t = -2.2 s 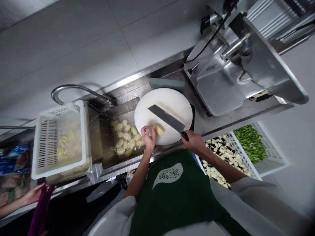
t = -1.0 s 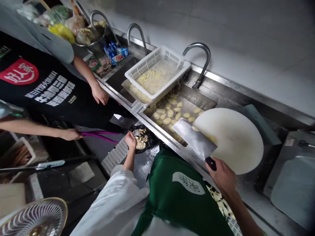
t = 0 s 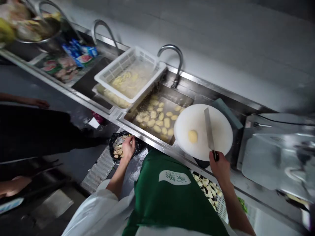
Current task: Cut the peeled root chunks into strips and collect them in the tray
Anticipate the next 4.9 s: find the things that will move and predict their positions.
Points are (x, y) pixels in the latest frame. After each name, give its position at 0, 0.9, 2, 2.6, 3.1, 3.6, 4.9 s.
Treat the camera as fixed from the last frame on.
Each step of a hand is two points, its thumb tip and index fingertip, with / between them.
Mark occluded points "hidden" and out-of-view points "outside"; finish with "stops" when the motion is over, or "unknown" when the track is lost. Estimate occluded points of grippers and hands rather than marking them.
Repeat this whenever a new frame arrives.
cleaver with black handle: (210, 131) (199, 143) (202, 144) (194, 132) (197, 133) (197, 136) (193, 122)
peeled potato cut into strips: (193, 136) (190, 131) (192, 133) (192, 132) (191, 132) (190, 133) (190, 130)
left hand: (132, 139)/(134, 137) (194, 129)/(189, 125) (192, 131)/(193, 132) (193, 132)/(194, 131) (190, 133)/(192, 133) stops
right hand: (210, 152)/(212, 153) (202, 160)/(202, 162) (210, 167)/(210, 171) (200, 150)/(201, 153) (203, 150)/(204, 154) (204, 156)/(206, 160) (199, 140)/(200, 143)

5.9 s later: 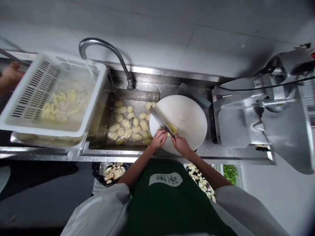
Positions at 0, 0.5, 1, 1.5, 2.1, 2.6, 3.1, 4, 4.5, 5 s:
cleaver with black handle: (162, 121) (166, 125) (165, 124) (163, 122) (177, 125) (176, 127) (173, 128) (169, 126) (167, 126) (166, 130)
peeled potato cut into strips: (167, 132) (167, 133) (167, 134) (167, 135) (172, 136) (173, 136) (172, 135) (170, 136) (172, 138) (174, 137)
right hand: (172, 138)/(174, 138) (174, 138)/(175, 140) (174, 139)/(176, 142) (172, 139)/(174, 138) (184, 143)/(185, 142) (182, 145)/(184, 146) (180, 147)/(182, 147) (177, 145)/(178, 146) (174, 146)/(176, 144) (175, 146)/(176, 144)

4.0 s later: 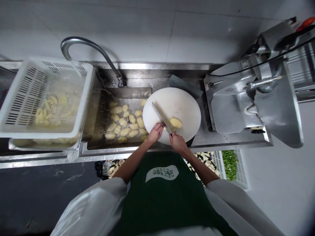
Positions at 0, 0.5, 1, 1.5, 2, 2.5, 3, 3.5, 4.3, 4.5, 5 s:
cleaver with black handle: (162, 119) (160, 119) (159, 123) (160, 123) (163, 116) (164, 122) (160, 126) (157, 125) stops
left hand: (163, 129)/(166, 128) (165, 126)/(167, 125) (169, 126)/(159, 125) (167, 119)/(160, 122) (142, 124)/(143, 127) (162, 131)/(160, 131) (159, 132)/(161, 132) (158, 132)/(160, 132) (155, 133)/(158, 133) (155, 133)/(158, 132) (160, 117)/(161, 115)
right hand: (170, 136)/(173, 137) (169, 137)/(171, 136) (169, 137)/(170, 136) (169, 136)/(170, 135) (172, 133)/(174, 133) (174, 138)/(176, 139) (169, 145)/(171, 145) (165, 143)/(167, 143) (161, 141)/(163, 142) (160, 141)/(163, 142) (164, 141)/(166, 141)

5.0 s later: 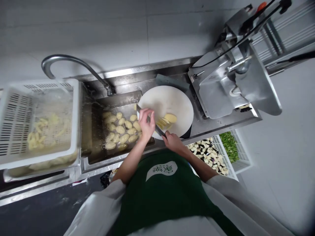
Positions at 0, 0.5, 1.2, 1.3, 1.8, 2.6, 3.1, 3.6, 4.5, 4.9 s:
cleaver with black handle: (152, 123) (150, 127) (162, 122) (162, 122) (158, 123) (156, 121) (154, 120) (153, 120) (155, 120) (161, 127)
peeled potato half: (170, 118) (171, 123) (152, 124) (152, 124) (155, 125) (154, 125) (152, 124) (151, 125) (154, 125) (155, 124)
left hand: (154, 115)/(155, 113) (170, 125)/(171, 120) (156, 124)/(151, 120) (156, 126)/(148, 121) (158, 127)/(154, 123) (155, 127)/(156, 127) (153, 127)/(155, 128) (151, 127)/(153, 129) (141, 124)/(143, 122) (172, 138)/(177, 126)
right hand: (163, 137)/(165, 137) (163, 140)/(164, 138) (172, 136)/(174, 136) (172, 137)/(174, 137) (169, 138)/(171, 138) (164, 139)/(166, 138) (161, 139)/(162, 140) (158, 139)/(160, 141) (167, 139)/(170, 139) (182, 140)/(180, 136)

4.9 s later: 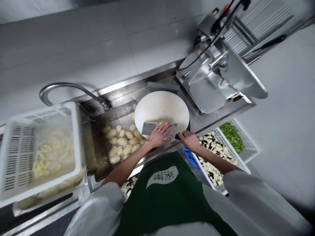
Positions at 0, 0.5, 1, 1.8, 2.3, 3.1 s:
cleaver with black handle: (160, 130) (190, 129) (171, 125) (108, 135) (82, 148) (79, 147)
peeled potato cut into strips: (162, 124) (161, 125) (165, 125) (110, 129) (51, 153) (51, 153)
peeled potato half: (154, 128) (156, 128) (163, 125) (107, 134) hidden hidden
left hand: (172, 138)/(174, 126) (161, 134)/(159, 120) (171, 132)/(167, 120) (112, 132)/(99, 126) (39, 150)/(32, 149) (23, 169)/(16, 162)
right hand: (182, 138)/(180, 135) (207, 145)/(207, 147) (177, 140)/(179, 145) (124, 151)/(128, 151) (104, 161)/(111, 160) (106, 157)/(114, 157)

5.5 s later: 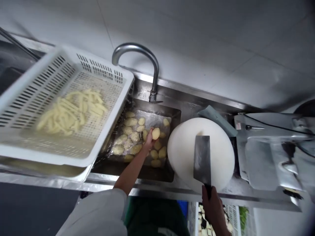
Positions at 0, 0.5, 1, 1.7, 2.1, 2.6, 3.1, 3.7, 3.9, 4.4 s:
cleaver with black handle: (202, 160) (209, 162) (212, 173) (211, 179) (201, 171) (208, 180) (202, 173) (197, 172) (199, 172) (199, 177)
peeled oval potato: (156, 134) (190, 158) (200, 168) (199, 170) (202, 170) (202, 167) (200, 166) stops
left hand: (157, 128)/(158, 131) (197, 165)/(192, 154) (201, 169)/(196, 163) (199, 168)/(200, 166) (200, 169)/(200, 168) (198, 170)/(199, 168) (196, 174)/(197, 172) (194, 173)/(196, 170) stops
right hand: (203, 188)/(207, 195) (216, 185)/(215, 189) (225, 195)/(221, 193) (233, 215)/(229, 210) (214, 194)/(212, 195) (229, 215)/(228, 216) (218, 202)/(217, 203) (212, 201)/(211, 201) (216, 203)/(215, 203) (217, 209)/(215, 209)

